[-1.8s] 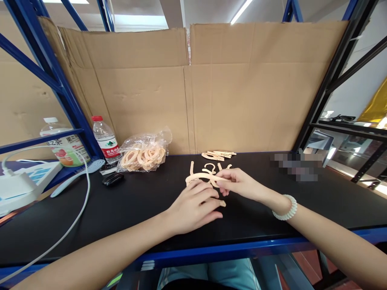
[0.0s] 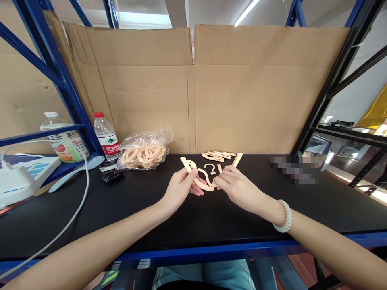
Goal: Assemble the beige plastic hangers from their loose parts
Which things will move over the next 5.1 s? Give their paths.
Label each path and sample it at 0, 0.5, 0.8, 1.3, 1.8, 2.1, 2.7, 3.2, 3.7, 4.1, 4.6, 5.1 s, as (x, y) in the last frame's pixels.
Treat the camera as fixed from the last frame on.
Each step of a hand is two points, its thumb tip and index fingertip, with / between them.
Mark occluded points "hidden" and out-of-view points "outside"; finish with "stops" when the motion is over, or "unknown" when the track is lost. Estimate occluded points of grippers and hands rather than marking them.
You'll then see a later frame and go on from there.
beige plastic hanger body: (195, 176) (188, 174) (190, 175) (191, 176) (193, 176) (193, 176) (203, 186) (205, 186) (207, 200) (189, 195) (182, 207) (164, 210)
curved beige hanger arm: (232, 168) (221, 176) (220, 176) (219, 178) (220, 171) (221, 171) hidden hidden hidden hidden hidden (225, 175)
small beige hanger clip: hidden hidden hidden hidden hidden hidden hidden hidden hidden (227, 196) (230, 198) (235, 159)
beige hanger hook: (204, 175) (195, 172) (196, 173) (197, 174) (199, 174) (200, 174) (210, 195) (214, 195) (230, 223) (180, 223) (166, 247) (157, 221)
left hand: (200, 169)/(200, 178) (189, 165)/(190, 173) (192, 168)/(192, 176) (193, 168)/(193, 177) (195, 168)/(195, 178) (195, 168)/(195, 178) (210, 182)/(207, 180) (208, 182)/(207, 182) (212, 187)/(214, 175) (199, 183)/(207, 174) (198, 191)/(204, 192) (194, 173)/(194, 181)
right hand: (223, 181)/(220, 192) (229, 172)/(228, 175) (224, 182)/(221, 186) (220, 184)/(220, 179) (221, 182)/(221, 180) (220, 185)/(219, 179) (210, 186)/(207, 181) (211, 185)/(208, 172) (209, 175)/(210, 184) (212, 174)/(216, 184) (211, 187)/(215, 196) (232, 163)/(230, 164)

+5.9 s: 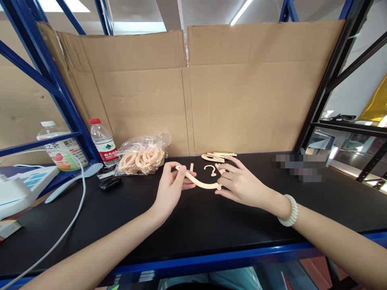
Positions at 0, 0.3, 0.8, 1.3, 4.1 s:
beige plastic hanger body: (198, 183) (200, 190) (193, 191) (188, 182) (187, 166)
beige hanger hook: (223, 179) (221, 185) (218, 197) (222, 175) (202, 171)
left hand: (186, 166)/(182, 168) (209, 193)/(215, 183) (212, 204)/(204, 206) (202, 195)/(200, 195) (191, 199)/(198, 183)
right hand: (217, 193)/(217, 189) (216, 197)/(221, 197) (211, 210)/(222, 203) (220, 182)/(230, 191) (227, 188)/(226, 169)

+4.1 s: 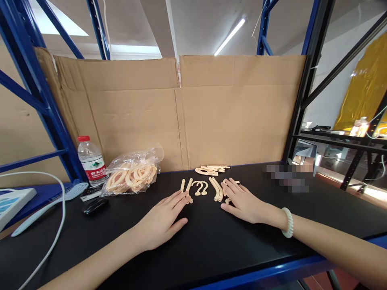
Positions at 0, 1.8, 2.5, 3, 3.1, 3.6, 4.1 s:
beige folding plastic hanger: (216, 168) (216, 168) (216, 167) (217, 146) (218, 141) (193, 195) (181, 192)
left hand: (185, 218)/(192, 199) (186, 218)/(193, 199) (184, 216)/(192, 197) (180, 209)/(188, 191) (181, 200)/(185, 183) (196, 197)/(194, 202) (187, 191)/(180, 195)
right hand: (222, 203)/(221, 182) (274, 140)/(267, 145) (221, 166)/(219, 167) (224, 147)/(221, 147) (226, 143)/(223, 142) (207, 206)/(209, 207) (223, 181)/(225, 179)

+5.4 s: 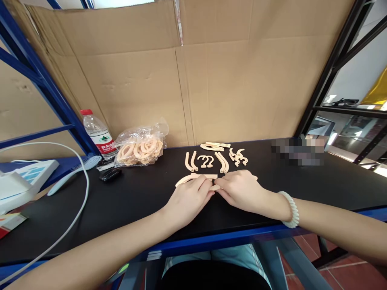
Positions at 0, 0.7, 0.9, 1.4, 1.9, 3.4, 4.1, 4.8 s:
beige folding plastic hanger: (197, 180) (179, 170) (186, 179) (188, 177) (184, 176) (188, 177) (196, 175) (208, 161)
small beige hanger clip: hidden hidden hidden (219, 192) (217, 184) (235, 144) hidden hidden
left hand: (212, 190)/(209, 192) (206, 194)/(205, 198) (206, 194)/(205, 198) (206, 193)/(206, 198) (204, 191)/(204, 193) (205, 195)/(202, 196) (206, 196)/(210, 198) (202, 175)/(199, 157)
right hand: (220, 187)/(226, 191) (215, 195)/(221, 194) (216, 196)/(222, 195) (218, 197)/(224, 198) (222, 188)/(222, 191) (241, 145)/(239, 145) (222, 158)/(218, 164) (223, 154)/(225, 162)

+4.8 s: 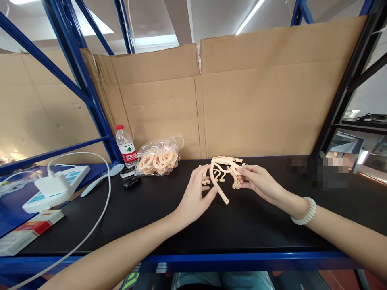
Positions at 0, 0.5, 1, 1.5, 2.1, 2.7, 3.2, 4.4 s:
beige folding plastic hanger: (221, 174) (216, 178) (223, 194) (206, 181) (207, 185) (206, 190) (203, 186) (217, 192)
curved beige hanger arm: hidden hidden (247, 218) (247, 190) (245, 181) (242, 176) (238, 175) hidden
left hand: (216, 187)/(213, 170) (214, 178)/(211, 175) (231, 211)/(230, 208) (221, 189)/(217, 189) (220, 183)/(218, 187) (215, 181)/(214, 197) (213, 181)/(212, 194) (226, 204)/(222, 190)
right hand: (236, 169)/(238, 177) (233, 174)/(234, 178) (225, 182)/(232, 190) (227, 197)/(228, 201) (233, 190)/(229, 196) (228, 196)/(229, 206) (243, 178)/(242, 182) (226, 182)/(229, 186)

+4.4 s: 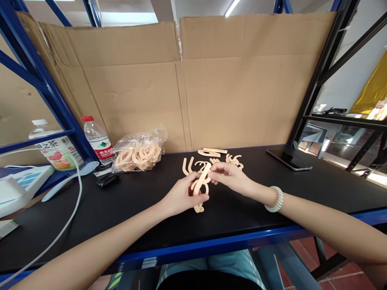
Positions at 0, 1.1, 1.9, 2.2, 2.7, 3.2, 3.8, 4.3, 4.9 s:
beige folding plastic hanger: (200, 184) (203, 171) (191, 206) (190, 209) (191, 211) (180, 210) (193, 195) (199, 193) (203, 186)
small beige hanger clip: hidden hidden (226, 197) (225, 198) (224, 199) (229, 189) (232, 160) hidden hidden
left hand: (208, 196)/(205, 182) (198, 173)/(195, 176) (200, 188)/(199, 189) (190, 196)/(197, 194) (189, 195)/(198, 192) (198, 179)/(197, 190) (188, 167)/(187, 176) (189, 167)/(190, 175) (199, 182)/(200, 172)
right hand: (208, 174)/(211, 178) (216, 161)/(216, 165) (206, 187)/(209, 195) (209, 189)/(208, 198) (210, 189)/(209, 197) (212, 174)/(211, 181) (231, 162)/(230, 165) (213, 205)/(208, 199) (209, 190)/(216, 188)

